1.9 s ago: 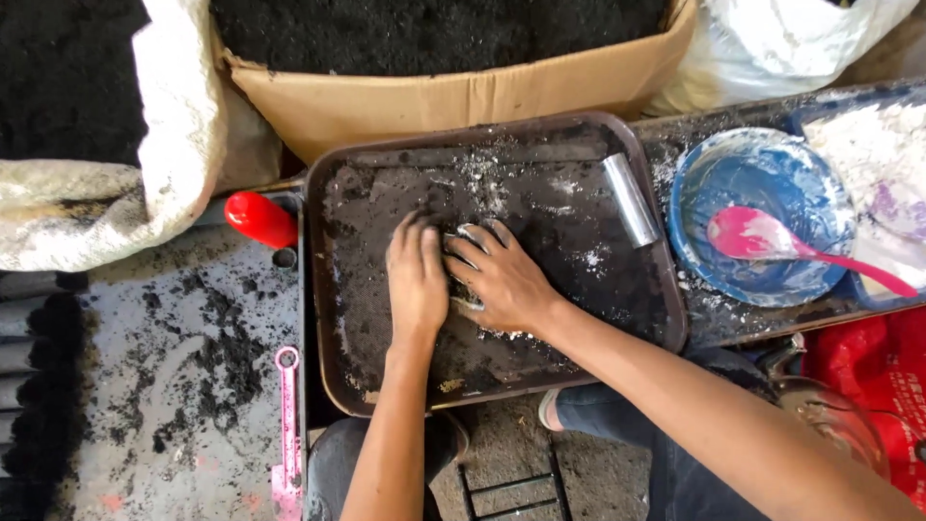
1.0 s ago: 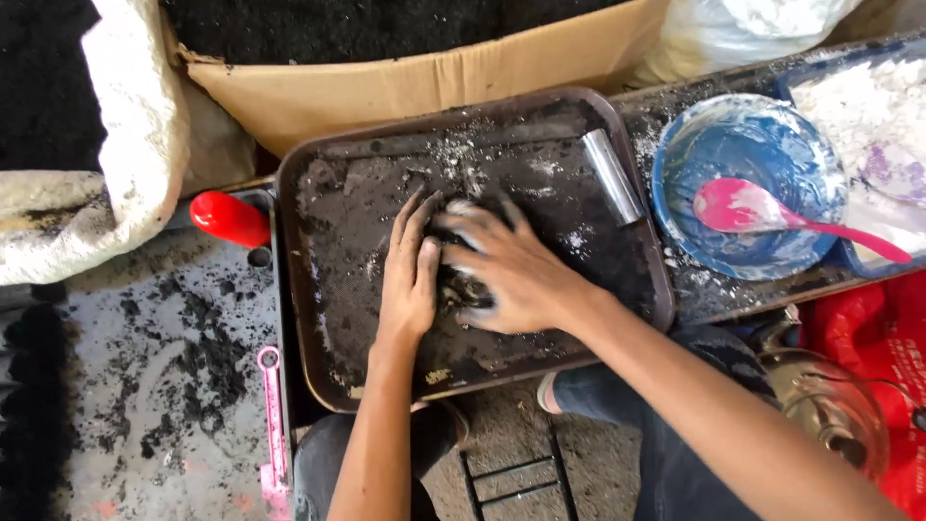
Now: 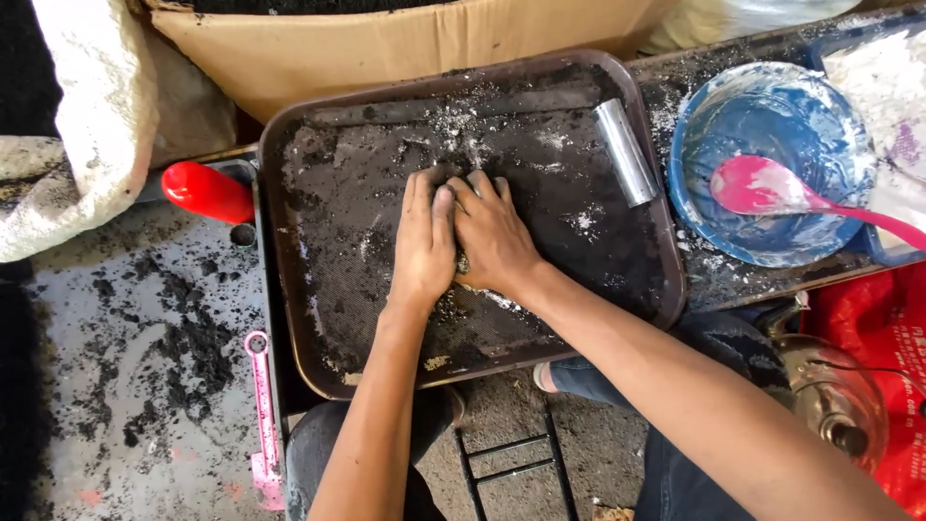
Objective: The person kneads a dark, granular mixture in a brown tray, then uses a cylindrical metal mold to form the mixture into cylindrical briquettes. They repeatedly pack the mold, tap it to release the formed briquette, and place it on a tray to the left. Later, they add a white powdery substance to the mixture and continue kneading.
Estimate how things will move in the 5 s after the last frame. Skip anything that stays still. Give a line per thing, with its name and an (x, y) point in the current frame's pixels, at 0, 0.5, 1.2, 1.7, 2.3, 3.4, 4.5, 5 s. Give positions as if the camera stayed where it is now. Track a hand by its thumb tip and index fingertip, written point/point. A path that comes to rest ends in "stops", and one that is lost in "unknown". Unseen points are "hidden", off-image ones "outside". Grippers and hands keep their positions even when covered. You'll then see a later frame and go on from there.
dark charcoal mixture lump: (459, 232) (459, 240) (502, 219) (524, 212) (518, 213) (488, 245) (480, 238) (485, 224)
left hand: (445, 189)/(453, 169) (430, 201)/(441, 167) (545, 232)/(530, 214) (547, 232)/(537, 194) (531, 213)/(501, 175) (483, 221)/(463, 171) (455, 200)/(467, 177) (520, 229)/(489, 198)
right hand: (457, 272)/(443, 207) (468, 273)/(439, 189) (579, 184)/(590, 153) (583, 163)/(575, 137) (556, 165)/(514, 143) (471, 293)/(458, 173) (524, 335)/(504, 194) (506, 263)/(482, 176)

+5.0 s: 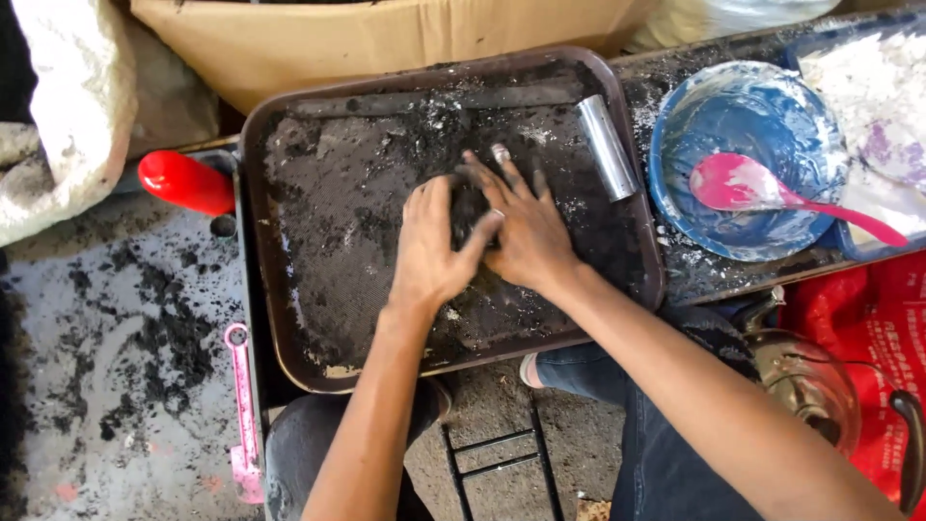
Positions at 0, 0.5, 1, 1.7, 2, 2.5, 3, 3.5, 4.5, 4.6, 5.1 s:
dark charcoal mixture lump: (467, 217) (472, 210) (443, 243) (396, 264) (407, 248) (426, 235) (434, 245) (449, 249) (488, 218) (509, 226) (514, 216)
left hand: (501, 221)/(471, 190) (478, 229)/(454, 174) (379, 202)/(366, 165) (328, 194)/(334, 161) (354, 183)/(352, 155) (374, 173)/(374, 142) (406, 196)/(414, 170) (384, 233)/(345, 215) (529, 230)/(502, 193) (570, 264)/(516, 181) (578, 276)/(526, 192)
right hand: (488, 256)/(465, 169) (481, 264)/(467, 186) (424, 187)/(431, 136) (407, 281)/(406, 266) (403, 283)/(407, 258) (409, 284)/(446, 194) (430, 257)/(438, 239) (442, 292)/(436, 223) (557, 149)/(561, 131) stops

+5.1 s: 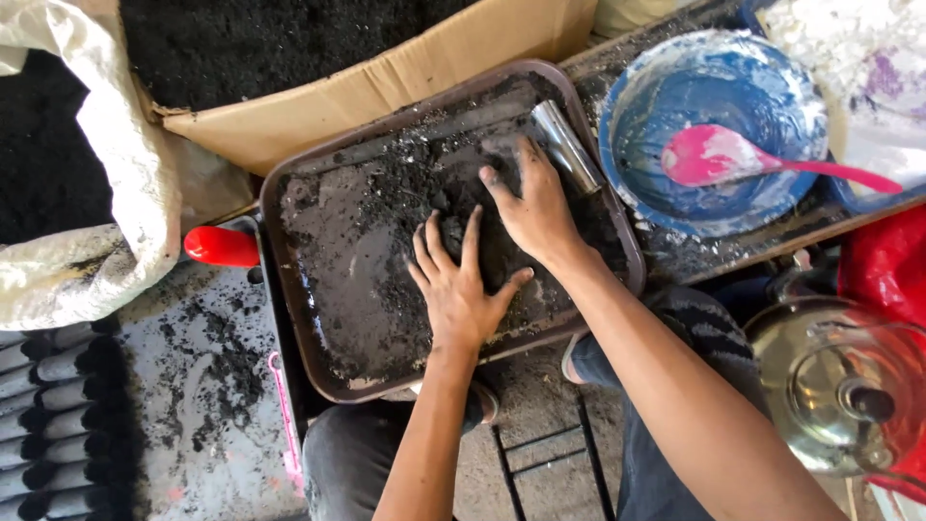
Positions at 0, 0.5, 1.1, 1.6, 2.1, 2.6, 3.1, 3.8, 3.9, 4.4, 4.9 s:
dark charcoal mixture lump: (460, 232) (479, 235) (456, 232) (348, 238) (362, 278) (373, 279) (429, 257) (445, 243) (444, 240) (433, 227) (459, 235)
left hand: (536, 275)/(474, 207) (509, 261)/(497, 209) (475, 262)/(440, 200) (360, 247)/(306, 212) (324, 245)/(291, 225) (332, 248)/(314, 226) (478, 289)/(429, 232) (470, 243)/(457, 244) (471, 244)/(456, 242) (394, 236)/(321, 237) (488, 242)/(455, 223)
right hand: (480, 170)/(486, 149) (499, 173)/(503, 147) (450, 205)/(451, 170) (364, 239)/(356, 182) (396, 319)/(385, 284) (389, 296)/(394, 283) (464, 243)/(453, 214) (459, 206)/(460, 199) (456, 206)/(461, 196) (461, 173)/(458, 167) (460, 179)/(452, 175)

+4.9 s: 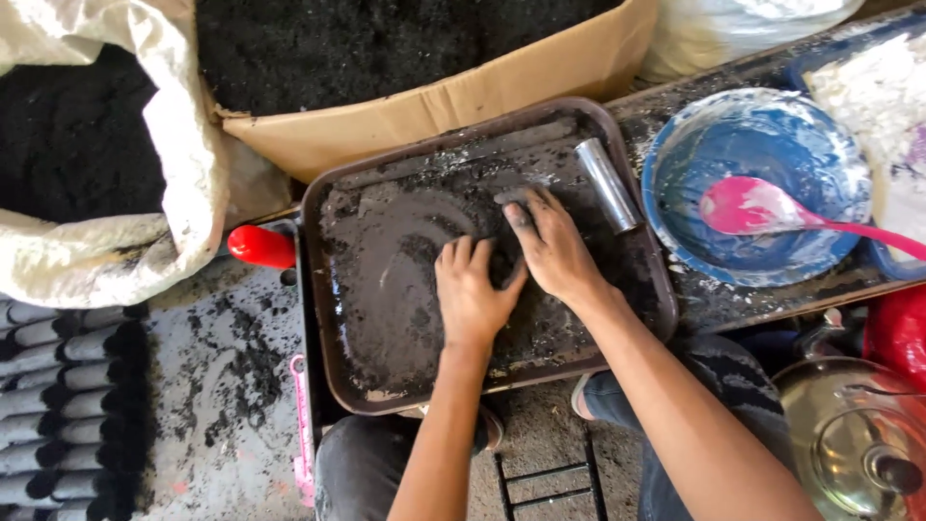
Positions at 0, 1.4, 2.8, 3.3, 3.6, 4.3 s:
dark charcoal mixture lump: (499, 260) (434, 274) (452, 264) (443, 264) (443, 272) (489, 248)
left hand: (525, 269)/(494, 247) (413, 262)/(406, 233) (454, 258)/(441, 245) (430, 254)/(428, 234) (434, 261)/(408, 219) (513, 263)/(494, 246)
right hand: (511, 207)/(501, 202) (441, 274)/(441, 281) (468, 296)/(454, 244) (441, 276)/(442, 261) (465, 316)/(438, 238) (522, 206)/(532, 233)

